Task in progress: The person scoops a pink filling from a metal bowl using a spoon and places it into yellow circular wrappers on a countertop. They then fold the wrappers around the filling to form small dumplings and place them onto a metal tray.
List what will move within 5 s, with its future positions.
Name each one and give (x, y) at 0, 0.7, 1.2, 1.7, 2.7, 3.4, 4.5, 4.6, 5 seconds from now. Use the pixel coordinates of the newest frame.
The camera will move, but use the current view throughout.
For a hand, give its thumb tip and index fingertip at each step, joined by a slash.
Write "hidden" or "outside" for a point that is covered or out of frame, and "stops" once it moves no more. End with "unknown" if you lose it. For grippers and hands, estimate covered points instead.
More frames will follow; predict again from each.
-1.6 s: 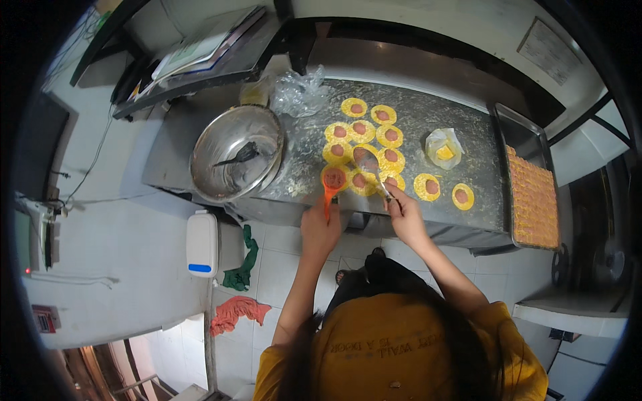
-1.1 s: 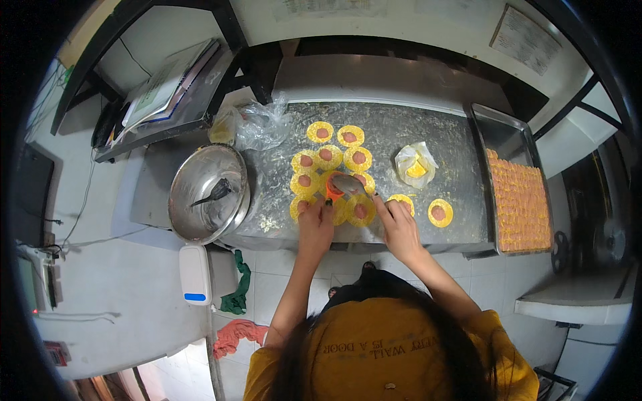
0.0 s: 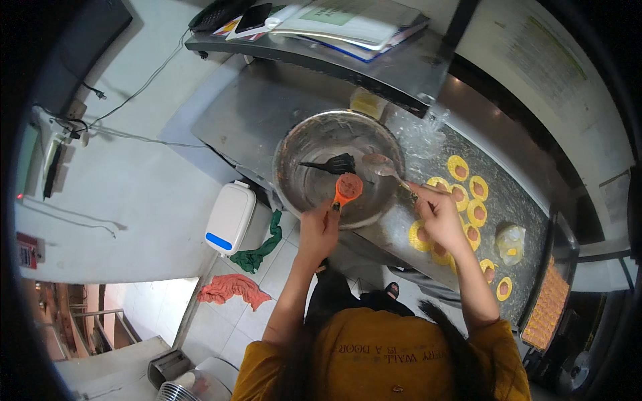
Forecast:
orange measuring scoop: (347, 188) (329, 155) (344, 155) (352, 154) (336, 167) (341, 181) stops
metal spoon: (387, 170) (354, 151) (371, 153) (373, 159) (430, 195) (518, 297) (519, 307) (519, 307) (525, 310)
yellow round wrapper: hidden hidden hidden hidden hidden hidden (506, 245) (506, 245) (543, 262)
left hand: (335, 212)/(333, 212) (319, 172)/(316, 176) (332, 174)/(328, 176) (339, 174)/(335, 173) (323, 169)/(320, 168) (499, 251)/(502, 249) (497, 237)/(499, 236) (498, 233)/(501, 233) (537, 242)/(538, 242)
right hand: (421, 203)/(408, 183) (381, 202)/(371, 168) (395, 206)/(393, 172) (395, 208)/(391, 179) (435, 238)/(432, 222) (507, 318)/(510, 307) (513, 327)/(514, 317) stops

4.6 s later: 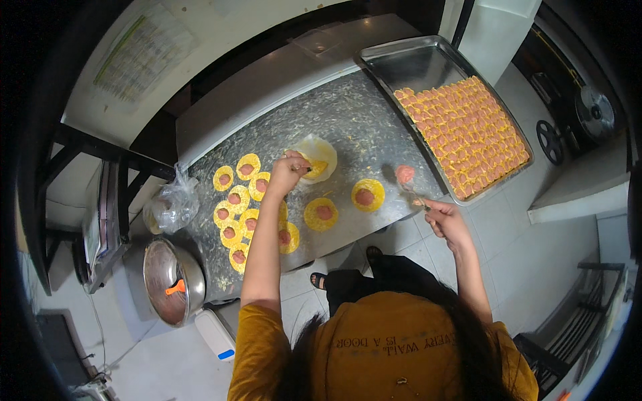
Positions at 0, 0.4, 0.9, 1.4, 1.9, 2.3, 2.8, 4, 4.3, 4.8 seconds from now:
metal spoon: (410, 187) (425, 179) (437, 127) (396, 165) (398, 166) (401, 168) (404, 175) stops
yellow round wrapper: (316, 167) (345, 137) (382, 166) (382, 166) (382, 166) (391, 165) (391, 166) (389, 166) stops
left hand: (304, 166)/(307, 163) (318, 133)/(326, 126) (343, 162)/(343, 153) (331, 198)/(332, 192) (371, 168)/(366, 167) (385, 167)/(384, 163) (386, 166)/(387, 163) (390, 177)/(384, 173) (386, 173)/(386, 171) (385, 172)/(386, 168)
right hand: (428, 212)/(420, 200) (438, 208)/(431, 195) (452, 177)/(450, 150) (425, 197)/(418, 176) (422, 201)/(419, 181) (418, 201)/(417, 181) (411, 197)/(413, 186) (410, 204)/(411, 192) (408, 205)/(410, 193) (404, 210)/(406, 196)

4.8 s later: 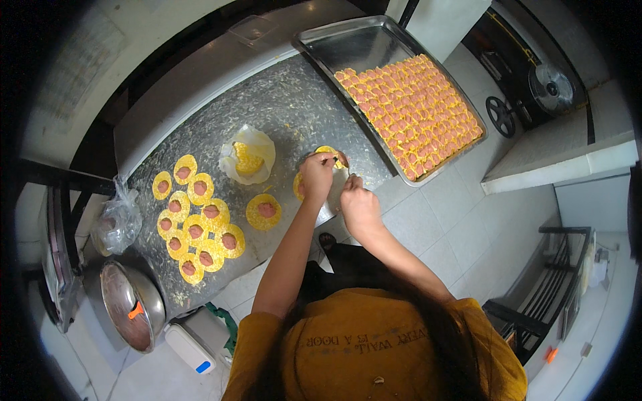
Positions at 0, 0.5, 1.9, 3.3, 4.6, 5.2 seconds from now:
orange measuring scoop: (136, 311) (136, 311) (136, 311) (136, 311) (124, 319) (125, 279)
metal spoon: (344, 162) (344, 153) (342, 175) (147, 360) (137, 339) (139, 280)
yellow round wrapper: (328, 156) (310, 151) stops
left hand: (328, 158)/(328, 154) (308, 156)/(309, 152) (293, 196)/(292, 186) (161, 367)/(161, 363) (152, 354)/(151, 348) (145, 300)/(154, 304)
right hand: (351, 197)/(353, 182) (362, 187)/(357, 166) (370, 195)/(361, 188) (132, 288)/(132, 292) (126, 299)/(124, 299) (152, 260)/(134, 261)

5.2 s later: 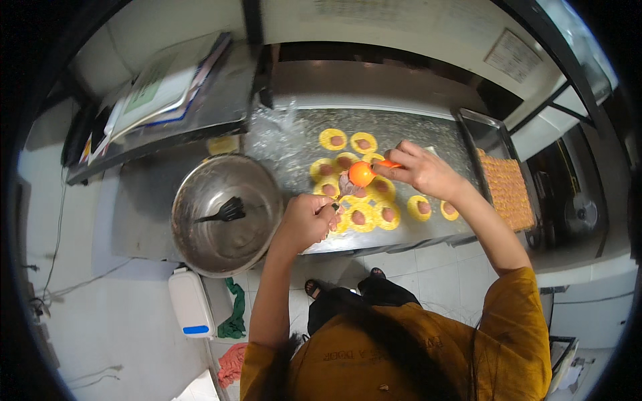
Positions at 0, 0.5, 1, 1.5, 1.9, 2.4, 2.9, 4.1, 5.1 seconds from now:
orange measuring scoop: (363, 173) (469, 176) (458, 186) (465, 187) (464, 181) (460, 180) (460, 179) (456, 185) (432, 165)
metal spoon: (344, 188) (452, 180) (447, 186) (450, 187) (449, 187) (449, 189) (448, 190) (446, 190) (308, 189)
left hand: (330, 210)/(334, 219) (445, 189)/(442, 194) (441, 188)/(437, 192) (444, 203)/(441, 200) (440, 200)/(437, 196) (438, 199)/(437, 193) (440, 193)/(438, 192) (440, 189)/(437, 191) (305, 231)/(314, 222)
right hand: (401, 180)/(379, 168) (481, 186)/(475, 174) (470, 196)/(463, 186) (472, 198)/(468, 187) (476, 193)/(469, 181) (472, 193)/(465, 181) (472, 193)/(466, 181) (468, 198)/(463, 187) (443, 182)/(434, 173)

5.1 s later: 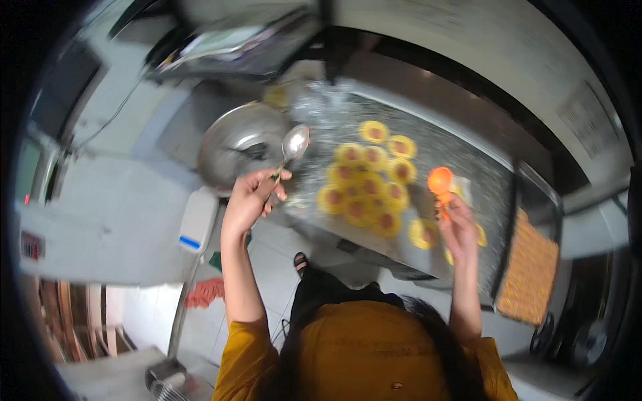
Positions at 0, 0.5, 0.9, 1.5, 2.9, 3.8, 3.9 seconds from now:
orange measuring scoop: (440, 184) (252, 146) (269, 154) (216, 138) (196, 157) stops
metal spoon: (292, 149) (195, 152) (202, 147) (212, 132) (187, 145) stops
black slotted spatula: (253, 151) (253, 151) (253, 151) (253, 151) (251, 149) (263, 143) (268, 148)
left hand: (272, 183)/(286, 180) (188, 175)/(196, 172) (195, 167)/(202, 168) (212, 150)/(219, 152) (199, 166)/(191, 165) stops
right hand: (448, 209)/(442, 195) (264, 142)/(264, 138) (272, 144)/(275, 140) (225, 148)/(223, 136) (251, 139)/(248, 135) (269, 148)/(268, 142) (273, 149)/(272, 144)

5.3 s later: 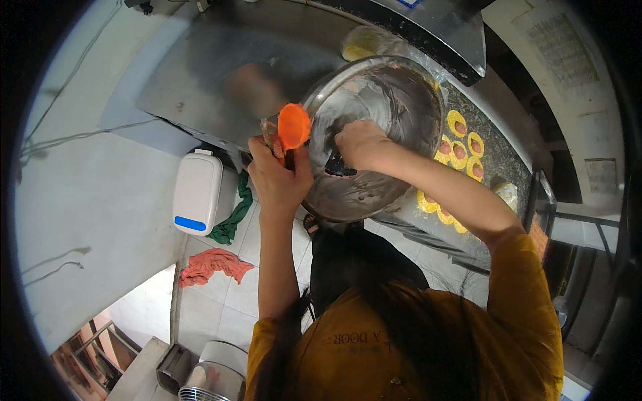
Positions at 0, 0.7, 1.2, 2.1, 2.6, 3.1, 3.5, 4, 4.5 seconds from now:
orange measuring scoop: (293, 127) (292, 131) (280, 133) (309, 137) (288, 140) (286, 142) (289, 137) (296, 139) (277, 134)
metal spoon: (257, 98) (258, 101) (235, 110) (271, 100) (241, 113) (241, 114) (244, 108) (250, 108) (227, 106)
black slotted spatula: (340, 162) (381, 145) (329, 167) (333, 169) (336, 171) (343, 164) (402, 160) (388, 163) (337, 183)
left hand: (301, 142)/(275, 141) (300, 145)/(276, 143) (295, 144)/(267, 144) (313, 147)/(287, 148) (300, 148)/(272, 146) (300, 147)/(273, 145) (302, 144)/(276, 142) (307, 144)/(281, 141) (298, 138)/(269, 135)
right hand: (348, 152)/(346, 147) (387, 131)/(386, 124) (350, 157)/(354, 161) (397, 117)/(398, 116) (365, 159)/(367, 155) (375, 167)/(376, 173) (423, 144)/(422, 144) (403, 152)/(400, 145) (365, 179)/(370, 177)

